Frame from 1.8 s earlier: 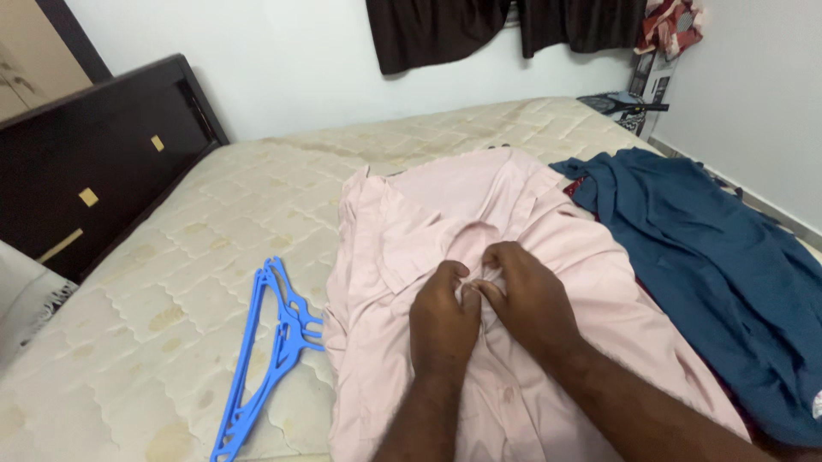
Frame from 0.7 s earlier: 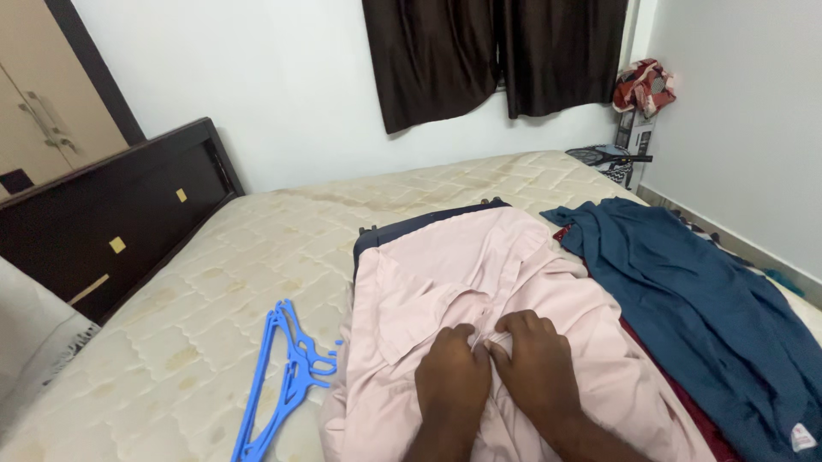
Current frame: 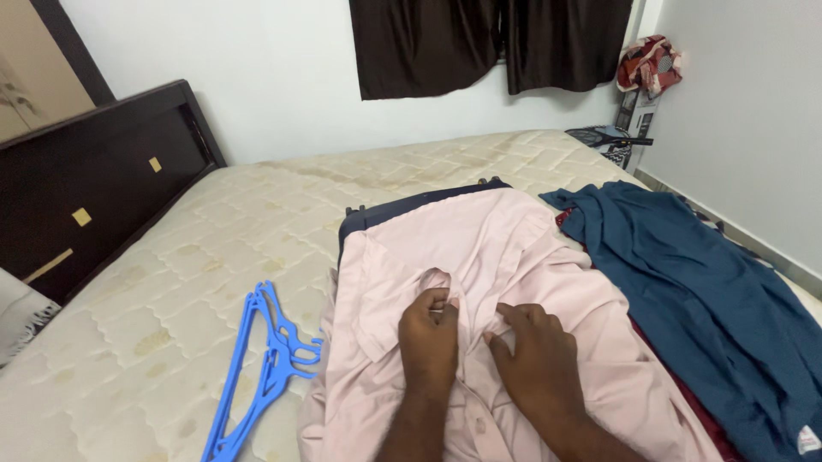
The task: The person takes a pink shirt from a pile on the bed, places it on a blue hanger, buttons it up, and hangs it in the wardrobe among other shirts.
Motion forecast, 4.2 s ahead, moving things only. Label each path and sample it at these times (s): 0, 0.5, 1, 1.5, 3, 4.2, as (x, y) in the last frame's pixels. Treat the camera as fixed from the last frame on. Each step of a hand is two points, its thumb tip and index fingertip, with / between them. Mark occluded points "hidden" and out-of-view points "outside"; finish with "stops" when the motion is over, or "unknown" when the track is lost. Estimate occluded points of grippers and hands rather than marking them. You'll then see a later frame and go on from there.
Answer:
right hand: (487, 335)/(500, 307) (472, 304)/(479, 297) (478, 305)/(473, 296) (473, 310)/(475, 294) (474, 303)/(479, 300) (477, 305)/(478, 302)

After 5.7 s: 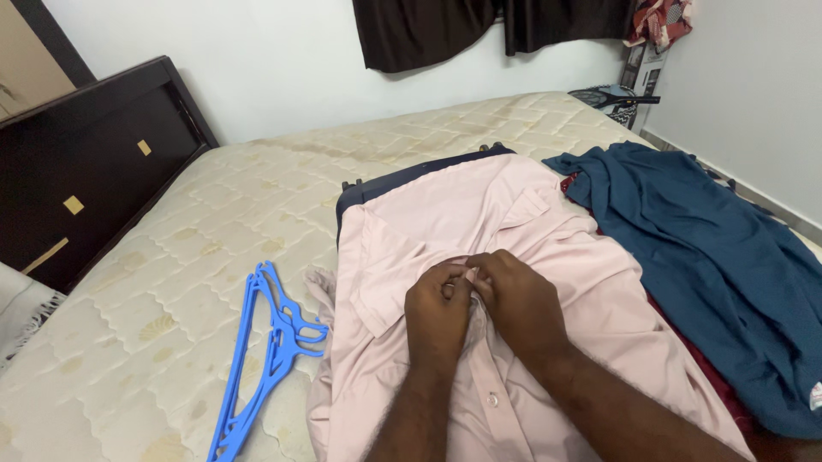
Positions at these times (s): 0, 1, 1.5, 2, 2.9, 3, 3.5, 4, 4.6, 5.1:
left hand: (464, 277)/(464, 269) (463, 283)/(471, 266) (473, 277)/(470, 274) (469, 297)/(460, 302) (458, 275)/(427, 254) (467, 288)/(439, 250) (450, 283)/(445, 263) (456, 275)/(452, 274) (453, 279)/(451, 267) (461, 283)/(461, 273)
right hand: (471, 277)/(472, 265) (480, 274)/(483, 268) (490, 268)/(488, 265) (507, 279)/(512, 262) (502, 323)/(489, 292) (502, 326)/(488, 292) (506, 317)/(492, 283) (478, 279)/(480, 256) (478, 283)/(486, 276) (479, 276)/(484, 273)

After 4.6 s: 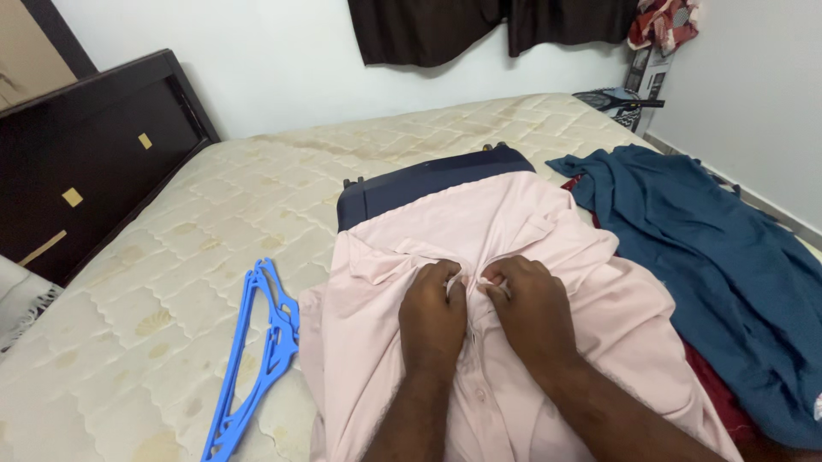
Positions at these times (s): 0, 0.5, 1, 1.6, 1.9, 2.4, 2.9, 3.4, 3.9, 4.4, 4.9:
left hand: (457, 282)/(455, 269) (464, 285)/(464, 275) (463, 278)/(459, 270) (465, 281)/(463, 274) (469, 283)/(464, 273) (466, 289)/(468, 273) (467, 290)/(465, 274) (466, 288)/(467, 274) (467, 285)/(469, 276) (469, 283)/(469, 279) (471, 290)/(465, 281)
right hand: (481, 286)/(490, 280) (482, 279)/(488, 276) (478, 284)/(484, 281) (480, 282)/(487, 279) (481, 282)/(487, 280) (485, 282)/(486, 277) (486, 284)/(485, 281) (487, 282)/(489, 268) (485, 285)/(473, 264) (483, 283)/(489, 279) (481, 290)/(476, 272)

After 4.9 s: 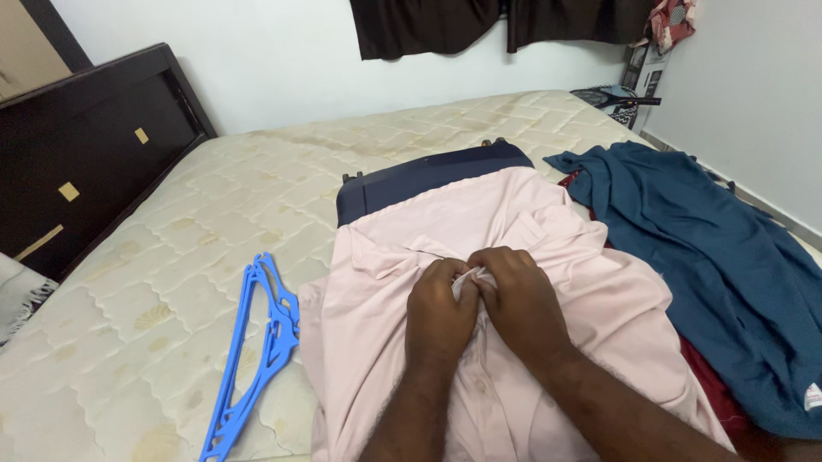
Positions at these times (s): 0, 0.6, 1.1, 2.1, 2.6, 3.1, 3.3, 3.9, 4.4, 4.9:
pink button-up shirt: (485, 321) (486, 322) (484, 322) (490, 319) (477, 307) (480, 287) (482, 286) (482, 303) (480, 292) (478, 277)
left hand: (469, 281)/(463, 273) (472, 284)/(467, 273) (469, 279)/(465, 270) (467, 274)/(461, 271) (529, 372)/(497, 313) (492, 288)/(473, 250) (484, 269)/(468, 235) (492, 348)/(472, 302) (486, 314)/(462, 267) (474, 268)/(451, 232)
right hand: (479, 281)/(474, 264) (480, 284)/(482, 264) (480, 283)/(483, 271) (477, 277)/(484, 270) (477, 245)/(484, 239) (466, 230)/(470, 206) (489, 275)/(483, 229) (496, 316)/(493, 270) (487, 277)/(487, 240) (475, 242)/(475, 208)

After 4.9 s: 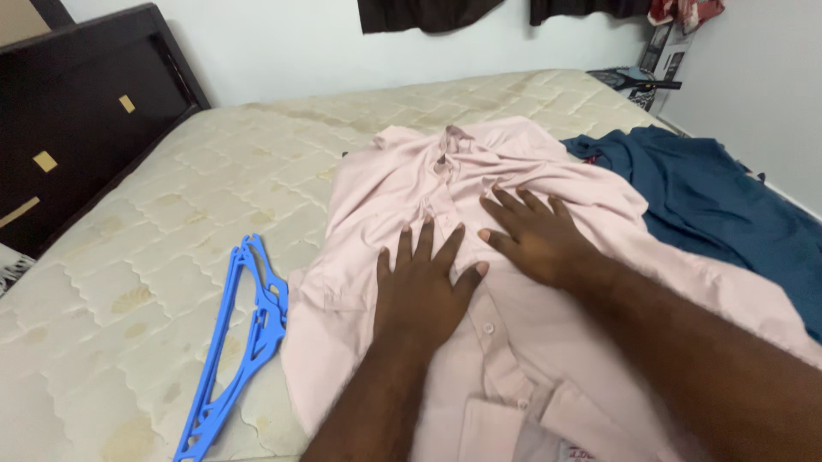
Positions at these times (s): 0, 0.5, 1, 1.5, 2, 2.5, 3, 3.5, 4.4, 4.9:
pink button-up shirt: (488, 276) (485, 267) (486, 255) (501, 251) (488, 241) (481, 229) (499, 249) (504, 259) (490, 258) (487, 236)
blue plastic hanger: hidden (541, 433) (541, 433) (541, 433) (541, 433) (541, 433) (541, 433) (541, 433) (391, 361) (128, 291)
left hand: (486, 267)/(460, 225) (480, 237)/(453, 197) (472, 222)/(448, 187) (464, 242)/(441, 223) (453, 304)/(427, 264) (437, 281)/(413, 253) (464, 356)/(473, 311) (467, 455)/(434, 392) (366, 313)/(341, 327) (267, 139)/(274, 113)
right hand: (486, 237)/(486, 199) (479, 208)/(480, 177) (478, 212)/(476, 191) (522, 326)/(505, 291) (502, 288)/(486, 252) (491, 263)/(481, 236) (534, 347)/(523, 299) (528, 366)/(507, 316) (546, 398)/(518, 339) (612, 162)/(586, 12)

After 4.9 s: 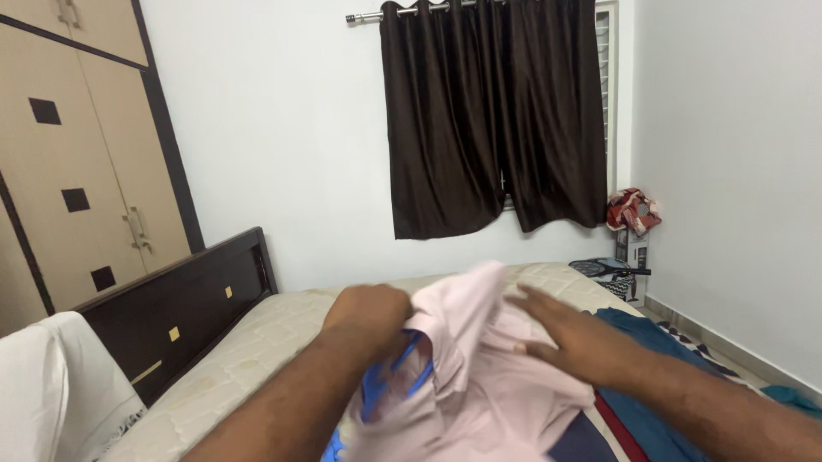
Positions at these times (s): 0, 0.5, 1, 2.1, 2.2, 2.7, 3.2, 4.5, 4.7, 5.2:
pink button-up shirt: (475, 379) (508, 345) (504, 266) (477, 246) (476, 251) (478, 267) (454, 275) (446, 261) (455, 263) (461, 283)
blue plastic hanger: (376, 388) (400, 228) (490, 123) (467, 108) (449, 125) (416, 163) (390, 169) (375, 133) (380, 143) (420, 156)
left hand: (397, 342)/(397, 332) (426, 270)/(449, 235) (366, 241)/(344, 193) (356, 192)/(332, 195) (387, 193)/(368, 190) (396, 215)/(381, 185) (392, 184)/(369, 190) (375, 149)/(365, 148) (375, 157)/(365, 158) (417, 169)/(398, 168)
right hand: (520, 349)/(505, 294) (536, 264)/(534, 254) (599, 167)/(602, 173) (570, 155)/(574, 177) (560, 164)/(565, 185) (570, 183)/(559, 205) (566, 192)/(556, 214) (517, 171)/(524, 181) (518, 179)/(528, 159) (482, 186)/(494, 204)

